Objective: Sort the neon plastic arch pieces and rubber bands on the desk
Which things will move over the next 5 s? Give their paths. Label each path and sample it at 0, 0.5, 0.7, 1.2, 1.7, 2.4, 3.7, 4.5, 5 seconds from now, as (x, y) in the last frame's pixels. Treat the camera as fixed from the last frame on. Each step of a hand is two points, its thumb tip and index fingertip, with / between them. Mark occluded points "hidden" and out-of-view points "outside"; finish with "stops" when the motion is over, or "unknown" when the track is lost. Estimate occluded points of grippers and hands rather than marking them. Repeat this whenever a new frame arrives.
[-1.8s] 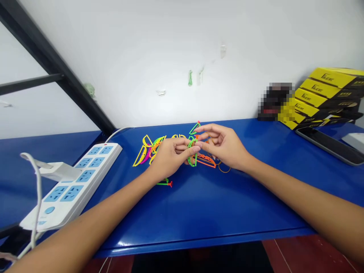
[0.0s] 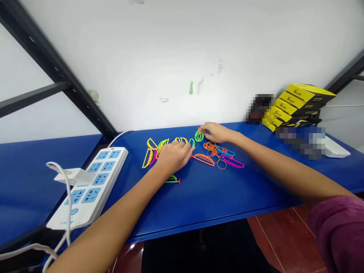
green arch with red tip: (198, 136) (199, 143) (199, 144) (201, 137) (206, 126) (203, 137) stops
green arch with red tip: (201, 136) (201, 144) (200, 146) (201, 138) stops
orange plastic arch: (204, 159) (204, 159) (204, 159) (204, 159) (204, 159) (204, 159) (204, 159) (205, 158) (197, 144)
left hand: (193, 148)/(185, 151) (192, 149)/(186, 152) (192, 149)/(185, 152) (193, 149)/(185, 153) (193, 150)/(185, 154) (193, 149)/(186, 152) (198, 153)/(191, 156) (204, 161)/(201, 155) (195, 144)/(194, 143)
right hand: (206, 134)/(199, 136) (204, 139)/(200, 140) (196, 147)/(206, 147) (201, 138)/(208, 140) (207, 129)/(205, 128) (209, 141)/(214, 143) (211, 132)/(211, 133) (210, 138)/(208, 140) (213, 135)/(211, 137)

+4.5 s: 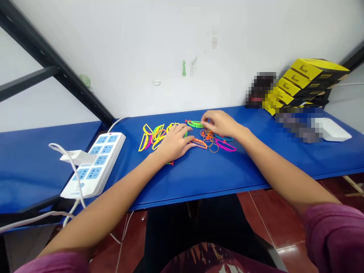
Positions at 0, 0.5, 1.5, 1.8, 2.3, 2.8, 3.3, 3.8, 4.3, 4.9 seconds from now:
orange plastic arch: (198, 143) (191, 129) (199, 119) (198, 121) (195, 122) (197, 109) (198, 121) (193, 122) stops
green arch with red tip: (169, 163) (169, 163) (169, 163) (169, 163) (169, 163) (169, 163) (169, 163) (169, 163) (162, 160) (184, 141)
orange rubber band: (205, 124) hidden hidden hidden hidden hidden hidden hidden hidden (190, 130)
left hand: (196, 146)/(194, 140) (188, 129)/(188, 128) (193, 116)/(191, 121) (186, 116)/(183, 118) (196, 121)/(194, 121) (197, 110)/(194, 113) (194, 122)/(198, 120) (170, 132)/(164, 131) (167, 167)/(163, 159) (187, 138)/(183, 135)
right hand: (204, 124)/(202, 125) (207, 120)/(206, 122) (207, 117)/(206, 120) (207, 116)/(206, 118) (203, 124)/(203, 127) (203, 124)/(203, 127) (205, 121)/(204, 123) (203, 123)/(205, 125) (200, 124)/(201, 126) (192, 127)/(194, 131)

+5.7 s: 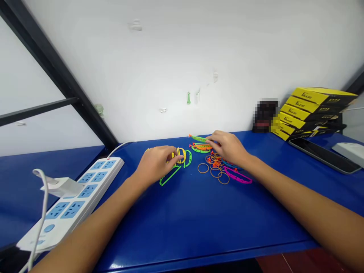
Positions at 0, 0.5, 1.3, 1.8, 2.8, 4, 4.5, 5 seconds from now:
green plastic arch: (170, 175) (170, 175) (175, 181) (177, 170) (186, 163) (183, 153) (185, 153) (188, 158)
left hand: (183, 157)/(176, 159) (182, 168)/(169, 166) (183, 178)/(175, 172) (184, 161)/(180, 163) (191, 160)/(190, 161) (186, 145)/(180, 148) (190, 147)/(182, 150) (192, 153)/(185, 155)
right hand: (207, 142)/(206, 147) (207, 146)/(205, 146) (201, 159)/(204, 163) (202, 153)/(197, 156) (192, 163)/(192, 155) (196, 170)/(183, 146) (200, 149)/(196, 145) (212, 150)/(218, 152)

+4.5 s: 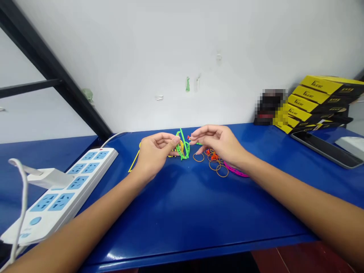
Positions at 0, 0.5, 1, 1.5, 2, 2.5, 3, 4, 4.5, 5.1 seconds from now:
green plastic arch: (182, 145) (184, 149) (187, 152) (186, 152) (184, 152) (183, 149) (187, 153) (186, 150) (186, 151) (184, 139)
small red suction tip: hidden hidden (196, 138) (196, 141) (194, 141) (191, 143) (192, 142) (193, 140) (192, 140) (178, 123)
left hand: (187, 139)/(179, 142) (190, 145)/(182, 148) (191, 149)/(187, 152) (190, 149)/(186, 152) (188, 146)/(183, 150) (186, 145)/(183, 148) (190, 153)/(186, 154) (187, 150)/(183, 152) (187, 148)/(184, 151) (183, 136)/(178, 139)
right hand: (199, 141)/(194, 136) (210, 142)/(217, 145) (198, 140)/(199, 143) (198, 142)/(200, 145) (196, 145)/(197, 148) (193, 153)/(191, 157) (195, 150)/(202, 151) (191, 142)/(195, 148) (191, 141)/(194, 146) (187, 152)/(191, 158)

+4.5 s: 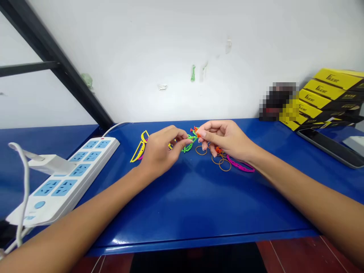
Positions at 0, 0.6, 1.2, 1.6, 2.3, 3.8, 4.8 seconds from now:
green plastic arch: (189, 143) (191, 128) (211, 125) stops
green plastic arch: hidden hidden (191, 144) (191, 144) (191, 144) (191, 144) (202, 144)
small red suction tip: (197, 132) (183, 113) (200, 122) stops
left hand: (190, 139)/(187, 143) (188, 127)/(181, 130) (186, 146)/(183, 146) (189, 149)/(185, 149) (190, 151)/(184, 154) (197, 147)/(195, 145) (200, 144)/(197, 144)
right hand: (196, 132)/(198, 138) (190, 144)/(194, 150) (216, 126)/(220, 132) (213, 132)/(218, 138) (216, 130)/(219, 135) (217, 194)/(213, 179) (192, 143)/(201, 150)

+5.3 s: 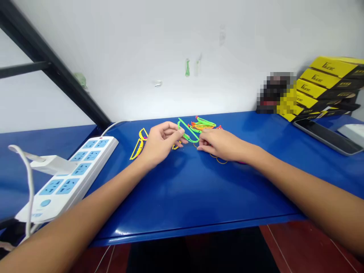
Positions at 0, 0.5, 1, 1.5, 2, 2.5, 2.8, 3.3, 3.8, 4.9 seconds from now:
green plastic arch: (188, 131) (189, 139) (189, 142) (190, 142) (190, 141) (190, 138) (188, 137) (185, 131) (188, 134) (190, 139)
orange rubber band: (197, 145) (204, 120) (203, 116) (194, 127) (192, 132) (194, 135) (192, 134) (185, 132) (188, 135) (190, 137)
left hand: (190, 131)/(182, 134) (193, 136)/(187, 137) (193, 139)/(188, 139) (191, 140)/(191, 139) (191, 141)/(192, 141) (191, 137)/(190, 137) (191, 135)/(187, 134) (187, 127)/(180, 129) (194, 133)/(185, 133) (198, 140)/(189, 142)
right hand: (198, 148)/(205, 149) (203, 117)/(205, 113) (206, 115)/(200, 107) (194, 136)/(189, 122) (193, 140)/(187, 129) (192, 143)/(183, 133) (191, 146)/(179, 134) (193, 151)/(175, 135) (194, 140)/(187, 134) (188, 139)/(196, 142)

